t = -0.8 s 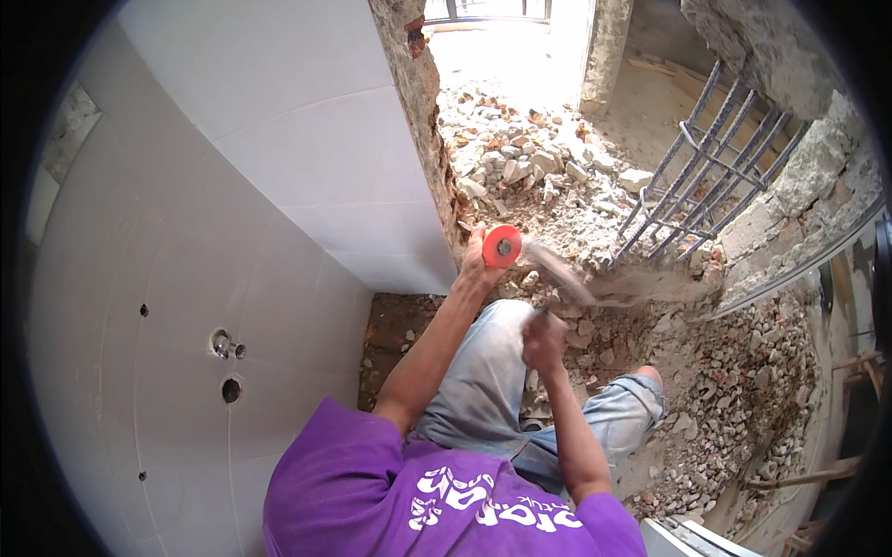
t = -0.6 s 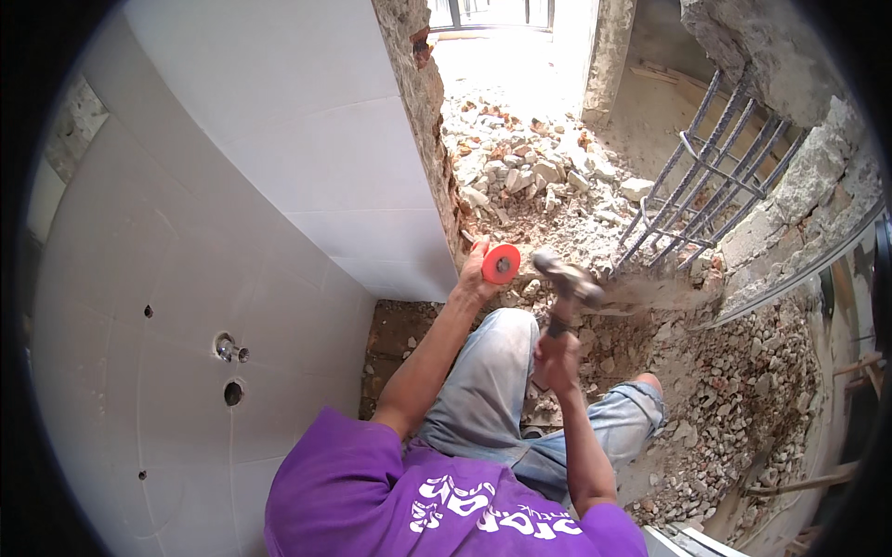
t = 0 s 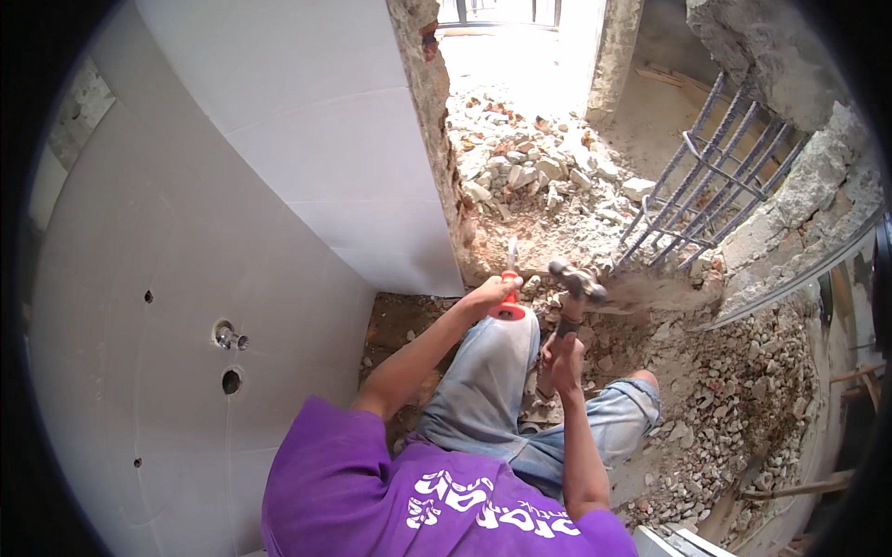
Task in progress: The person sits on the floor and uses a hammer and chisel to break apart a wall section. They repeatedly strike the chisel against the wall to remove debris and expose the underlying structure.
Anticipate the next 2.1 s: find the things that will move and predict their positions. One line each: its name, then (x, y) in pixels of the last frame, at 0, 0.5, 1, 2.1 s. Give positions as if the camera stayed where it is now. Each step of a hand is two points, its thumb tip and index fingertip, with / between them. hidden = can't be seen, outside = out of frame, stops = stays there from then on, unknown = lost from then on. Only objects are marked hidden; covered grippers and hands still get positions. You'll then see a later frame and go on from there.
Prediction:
chisel with orange hand guard: (510, 290) (507, 255) (499, 254) (502, 240)
hammer with wooden handle: (573, 302) (721, 385) (619, 317) (669, 370)
left hand: (519, 272)/(518, 284) (485, 232)/(494, 234) (476, 229)/(495, 232) (491, 219)/(501, 218)
right hand: (576, 332)/(553, 348) (705, 412)/(671, 355) (603, 353)/(568, 336) (607, 359)/(589, 324)

